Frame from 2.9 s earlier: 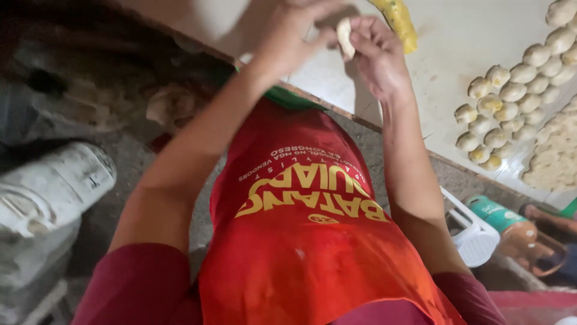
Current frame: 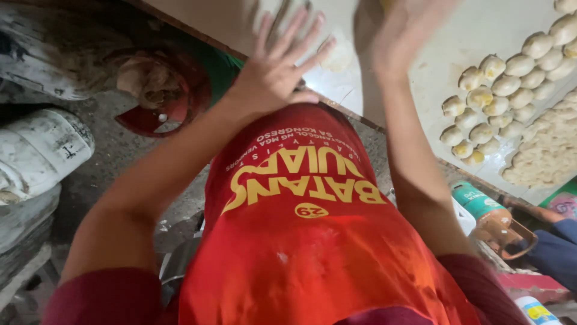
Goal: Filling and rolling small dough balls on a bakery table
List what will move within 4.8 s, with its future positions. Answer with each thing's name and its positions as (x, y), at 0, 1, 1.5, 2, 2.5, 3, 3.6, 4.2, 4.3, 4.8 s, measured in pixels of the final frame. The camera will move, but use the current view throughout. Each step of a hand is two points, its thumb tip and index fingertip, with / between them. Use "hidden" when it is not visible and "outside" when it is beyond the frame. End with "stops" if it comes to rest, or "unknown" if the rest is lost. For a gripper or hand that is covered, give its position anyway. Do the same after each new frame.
yellow filling ball: hidden (431, 39) (422, 68) (398, 86) (387, 75) (387, 75) (374, 72) (340, 63) (340, 64) (348, 67)
left hand: (322, 105)/(331, 41) outside outside/(449, 3) (352, 45)/outside (344, 80)/(362, 29) (336, 96)/(350, 40) (337, 95)/(350, 40) (335, 70)/(338, 54) (336, 69)/(335, 55) (332, 66)/(339, 59)
right hand: (421, 8)/outside (423, 30)/(432, 15) (476, 105)/(475, 18) (388, 86)/(399, 73) (392, 31)/(406, 20) (415, 66)/(411, 62) (374, 77)/(381, 62) (348, 67)/(352, 65) (352, 69)/(352, 69) (343, 102)/(325, 78)

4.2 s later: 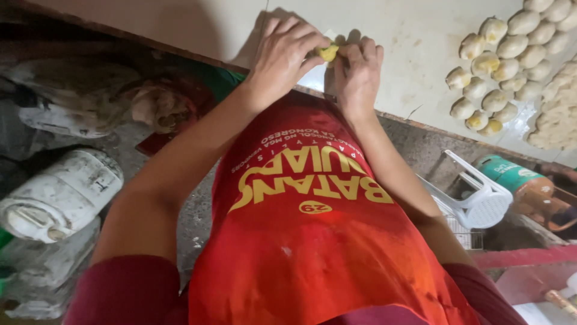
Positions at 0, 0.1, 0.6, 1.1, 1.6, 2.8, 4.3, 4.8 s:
white dough wrapper: (328, 43) (330, 43) (320, 55) (341, 57) (346, 54) (391, 25) (426, 21) (426, 21)
yellow filling ball: (328, 52) (328, 54) (336, 55) (344, 55) (349, 52) hidden hidden hidden
left hand: (324, 60)/(324, 44) (325, 60)/(322, 46) (321, 58)/(326, 49) (340, 59)/(342, 46) (348, 49)/(347, 46) (393, 34)/(402, 4) (317, 99)/(303, 38) (315, 95)/(279, 31)
right hand: (337, 55)/(340, 52) (342, 56)/(342, 57) (336, 90)/(312, 70) (330, 69)/(351, 38) (351, 55)/(355, 49) (388, 32)/outside (312, 3)/outside unknown

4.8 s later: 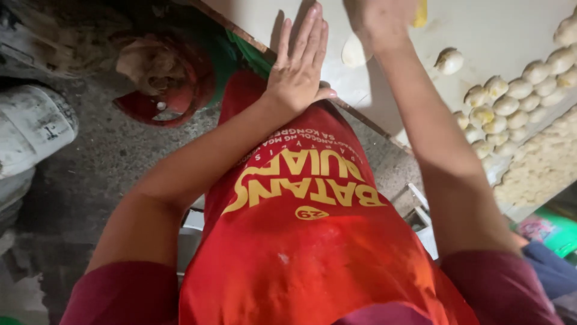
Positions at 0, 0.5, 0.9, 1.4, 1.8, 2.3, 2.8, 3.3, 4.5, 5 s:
white dough wrapper: (354, 51) (354, 51) (354, 51) (354, 51) (354, 51) (354, 51) (354, 51) (377, 38) (360, 38) (361, 39)
yellow filling ball: hidden hidden (429, 7) (451, 18) (472, 43) (431, 66) (380, 52) (367, 49) (364, 38) (365, 36)
left hand: (339, 96)/(328, 22) (352, 105)/(377, 38) (361, 101)/(387, 41) outside outside/(503, 18) outside (353, 67)/(369, 26) (361, 57)/(377, 21) (366, 36)/(369, 17) (338, 19)/(364, 3)

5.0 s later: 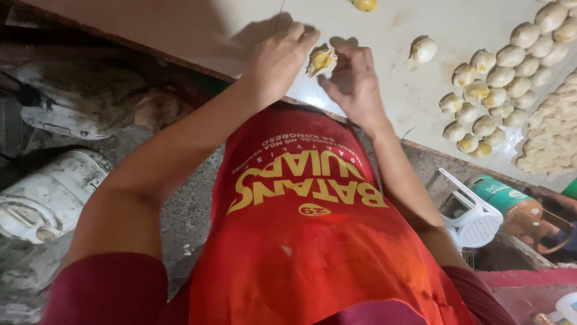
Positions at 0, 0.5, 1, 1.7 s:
white dough wrapper: (322, 61) (344, 47) (370, 29) (430, 71)
yellow filling ball: (322, 60) (342, 39) hidden hidden
left hand: (295, 49)/(314, 31) (337, 45)/(346, 9) (357, 31)/(363, 3) (322, 56)/(328, 35)
right hand: (323, 76)/(335, 48) (370, 55)/(369, 34) (364, 42)/(400, 10) (408, 80)/(456, 58)

